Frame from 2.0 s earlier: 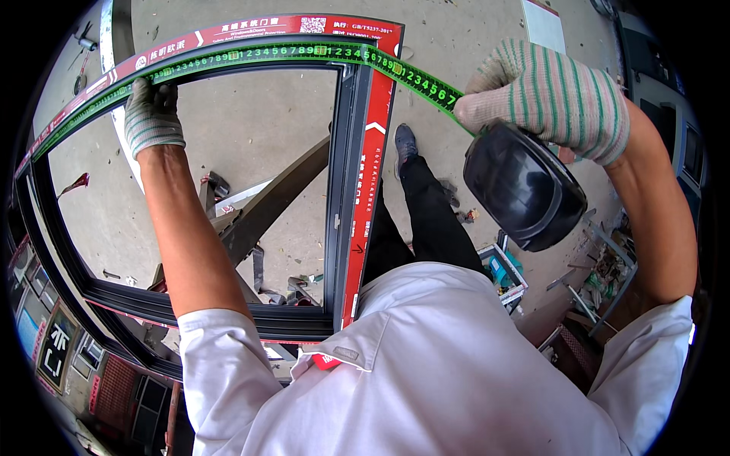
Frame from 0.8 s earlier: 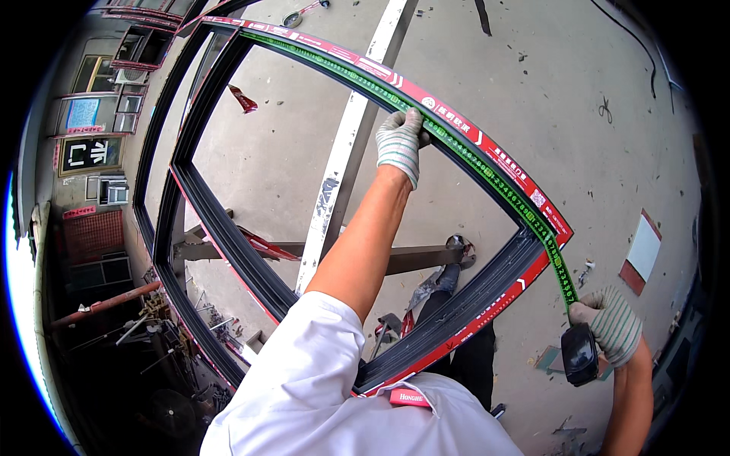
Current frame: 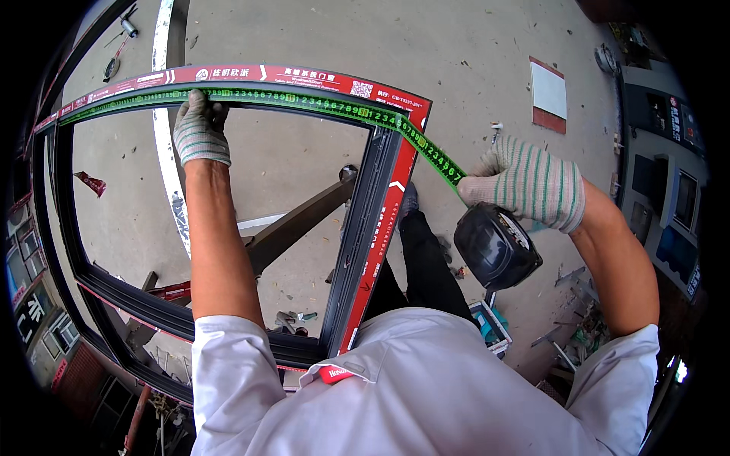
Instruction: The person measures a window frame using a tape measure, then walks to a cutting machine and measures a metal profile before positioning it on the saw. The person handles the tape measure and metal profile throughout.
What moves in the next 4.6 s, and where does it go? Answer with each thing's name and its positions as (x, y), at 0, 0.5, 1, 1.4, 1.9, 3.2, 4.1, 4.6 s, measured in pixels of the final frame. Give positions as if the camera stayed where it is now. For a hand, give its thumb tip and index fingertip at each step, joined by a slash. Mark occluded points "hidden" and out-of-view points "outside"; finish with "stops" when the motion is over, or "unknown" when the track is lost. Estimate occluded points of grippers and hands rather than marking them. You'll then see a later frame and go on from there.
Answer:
black tape measure with green blade: (496, 245) (487, 253) (485, 255) (483, 257) (484, 258) (482, 256) (481, 252) (466, 279)
left hand: (197, 90)/(201, 92) (188, 91)/(193, 89) (187, 91)/(193, 88) (185, 91)/(192, 88) (184, 92)/(188, 89) (188, 90)/(191, 88) (202, 92)/(208, 93) (182, 185)/(193, 188)
right hand: (458, 191)/(474, 200) (456, 193)/(468, 198) (456, 192)/(467, 193) (451, 193)/(468, 194) (454, 193)/(467, 195) (450, 193)/(464, 196) (458, 210)/(457, 220) (442, 252)/(444, 256)

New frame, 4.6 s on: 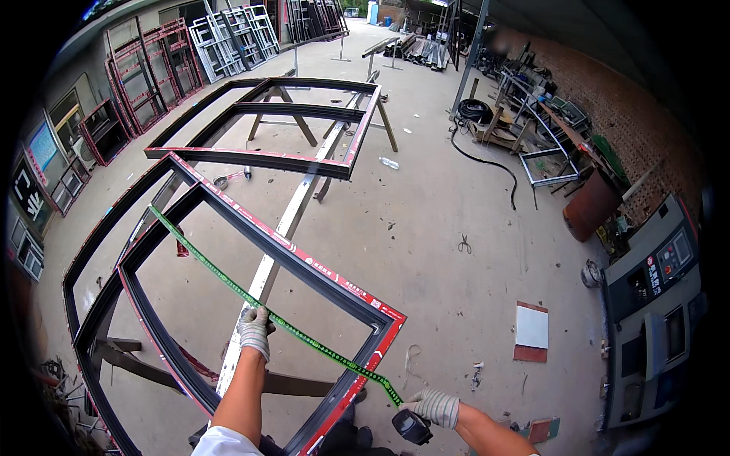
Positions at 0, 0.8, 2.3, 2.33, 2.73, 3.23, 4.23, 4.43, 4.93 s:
black tape measure with green blade: (412, 426) outside outside outside outside outside outside stops
left hand: (263, 305)/(266, 312) (227, 369)/(231, 373) (207, 378)/(212, 383) (205, 379)/(210, 383) (200, 376)/(201, 380) (198, 373)/(197, 380) stops
right hand: (398, 405)/(399, 412) outside outside outside outside outside stops

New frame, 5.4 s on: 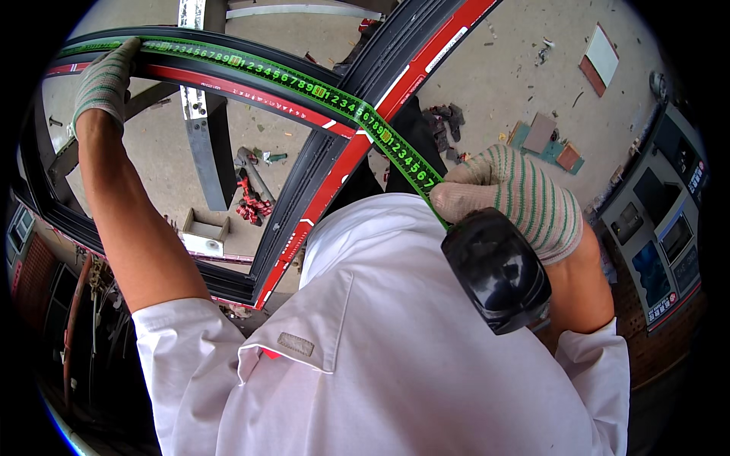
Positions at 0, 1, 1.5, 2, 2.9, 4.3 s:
black tape measure with green blade: (495, 270) (500, 246) (506, 228) (510, 237) (496, 272) (502, 265)
left hand: (139, 36)/(134, 59) (145, 46)/(149, 61) (150, 45)/(155, 59) (150, 43)/(153, 55) (142, 42)/(136, 58) (139, 36)/(136, 49)
right hand: (431, 198)/(433, 205) (454, 191)/(461, 210) (463, 176)/(468, 192) (457, 185)/(461, 203) (432, 197)/(432, 210) unknown

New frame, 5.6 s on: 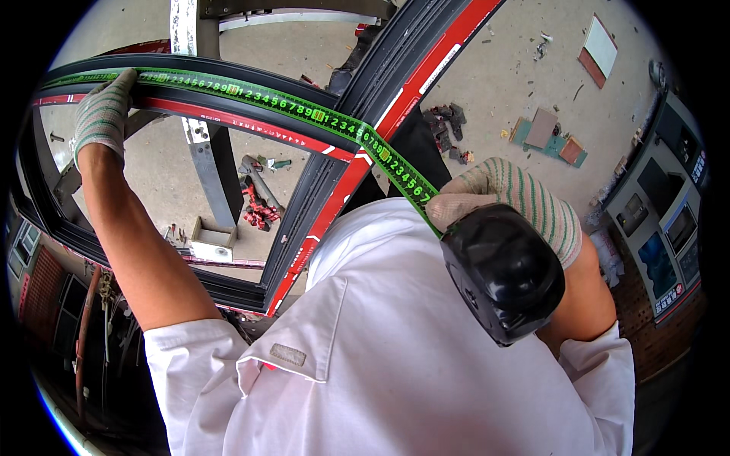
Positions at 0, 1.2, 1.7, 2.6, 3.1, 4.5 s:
black tape measure with green blade: (502, 274) (495, 276) (496, 271) (493, 271) (497, 272) (486, 231)
left hand: (135, 68)/(131, 83) (134, 67)/(132, 86) (135, 60)/(133, 75) (134, 60)/(133, 76) (138, 64)/(134, 77) (145, 63)/(146, 74)

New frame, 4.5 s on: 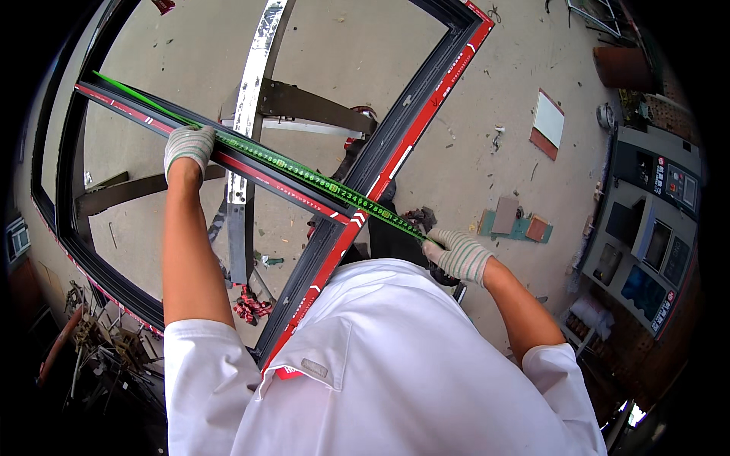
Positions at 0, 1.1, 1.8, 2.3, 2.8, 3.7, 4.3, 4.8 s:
black tape measure with green blade: (445, 269) (405, 247) (387, 237) (430, 209) (509, 170) (483, 255) (474, 227) (436, 307)
left hand: (209, 128)/(204, 138) (207, 123)/(200, 134) (207, 125)/(202, 135) (218, 136)/(227, 147) (310, 252)/(315, 245) (439, 405)/(436, 401) (483, 369)/(476, 363) (482, 372)/(475, 365)
right hand: (426, 247)/(430, 246) (384, 214)/(386, 223) (369, 204)/(372, 212) (401, 177)/(413, 188) (467, 145)/(477, 143) (430, 191)/(434, 175) (420, 185)/(427, 168) (392, 271)/(394, 253)

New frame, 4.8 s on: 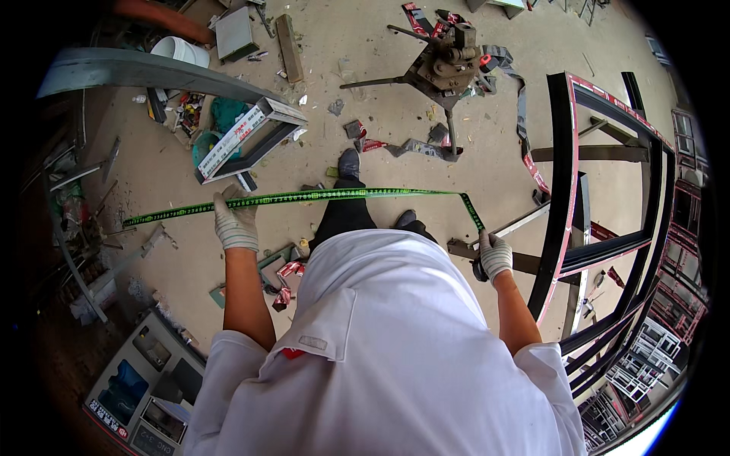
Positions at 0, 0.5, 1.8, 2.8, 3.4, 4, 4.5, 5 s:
black tape measure with green blade: (481, 268) (461, 199) outside outside outside (587, 7) (638, 56) (656, 76)
left hand: (214, 190)/(233, 184) (248, 78)/(273, 82) outside unknown
right hand: (483, 232)/(482, 242) (464, 177)/(462, 195) outside outside outside (586, 26)/(576, 24) (636, 65)/(628, 63) (650, 86)/(644, 83)

